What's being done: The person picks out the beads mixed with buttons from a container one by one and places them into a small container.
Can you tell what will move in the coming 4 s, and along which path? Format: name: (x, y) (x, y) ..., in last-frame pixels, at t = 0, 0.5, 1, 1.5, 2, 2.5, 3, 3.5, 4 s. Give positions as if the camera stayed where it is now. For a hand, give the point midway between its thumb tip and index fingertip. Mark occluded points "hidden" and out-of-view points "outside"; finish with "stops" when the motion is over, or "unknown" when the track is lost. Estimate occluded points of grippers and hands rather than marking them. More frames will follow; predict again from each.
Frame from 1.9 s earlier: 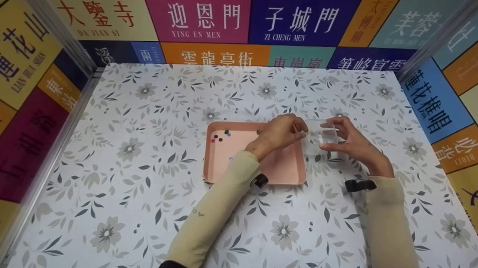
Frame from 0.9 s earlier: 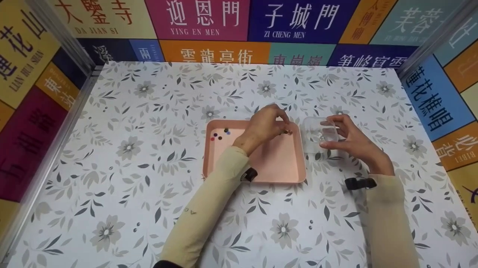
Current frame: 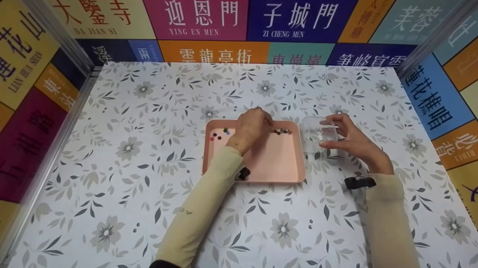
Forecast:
metal tweezers: (267, 119) (263, 118) (262, 118) (262, 118) (265, 121) (268, 120) (275, 119) (284, 119) (293, 120)
left hand: (275, 122) (273, 122) (271, 126) (270, 127) (275, 125) (278, 122) (285, 120) (291, 119) (300, 119)

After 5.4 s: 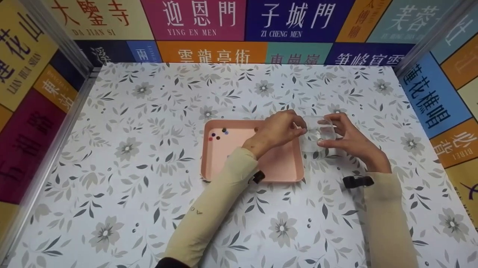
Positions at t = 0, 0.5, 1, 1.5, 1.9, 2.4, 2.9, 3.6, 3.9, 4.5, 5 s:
metal tweezers: (305, 128) (307, 130) (306, 131) (303, 129) (299, 127) (290, 122) (276, 119) (260, 118) (258, 117) (254, 117) (254, 117)
left hand: (310, 127) (310, 129) (309, 129) (308, 126) (304, 125) (294, 121) (283, 118) (271, 120) (268, 120) (264, 122) (261, 123)

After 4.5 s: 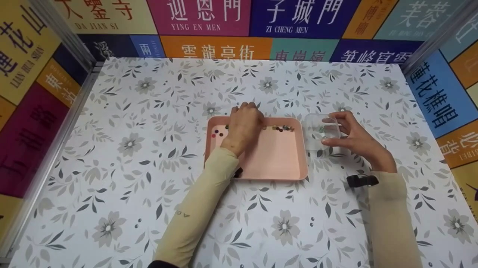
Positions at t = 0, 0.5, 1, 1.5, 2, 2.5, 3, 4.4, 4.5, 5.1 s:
metal tweezers: (258, 114) (258, 114) (258, 115) (260, 116) (265, 116) (272, 117) (279, 117) (297, 122) (297, 122) (301, 126)
left hand: (268, 119) (265, 120) (265, 121) (269, 120) (275, 117) (281, 118) (287, 118) (303, 122) (303, 123) (307, 126)

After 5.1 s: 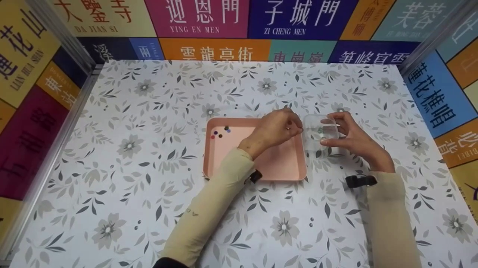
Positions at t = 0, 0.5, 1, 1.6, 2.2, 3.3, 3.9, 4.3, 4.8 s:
metal tweezers: (300, 127) (304, 130) (306, 132) (307, 133) (304, 129) (277, 119) (267, 118) (262, 117) (261, 118)
left hand: (305, 127) (308, 128) (311, 130) (311, 130) (307, 128) (281, 117) (276, 120) (273, 120) (270, 124)

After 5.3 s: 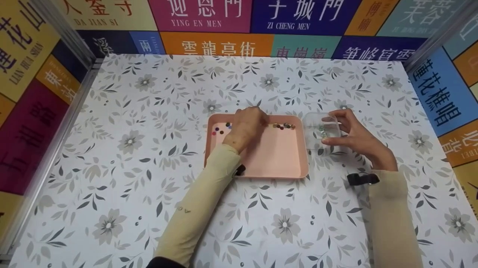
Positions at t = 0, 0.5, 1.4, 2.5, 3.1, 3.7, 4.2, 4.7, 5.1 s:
metal tweezers: (262, 114) (260, 114) (260, 113) (278, 115) (289, 117) (297, 119) (304, 121) (307, 124) (311, 127)
left hand: (271, 119) (266, 121) (271, 121) (287, 115) (296, 116) (304, 118) (311, 121) (315, 123) (317, 125)

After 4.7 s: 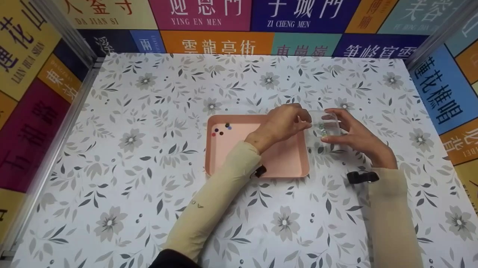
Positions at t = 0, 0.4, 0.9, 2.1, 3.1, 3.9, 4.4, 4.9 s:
metal tweezers: (307, 122) (310, 125) (309, 127) (288, 115) (271, 115) (265, 115) (266, 114) (276, 115)
left hand: (315, 121) (317, 123) (314, 125) (297, 115) (281, 117) (274, 118) (277, 119) (285, 114)

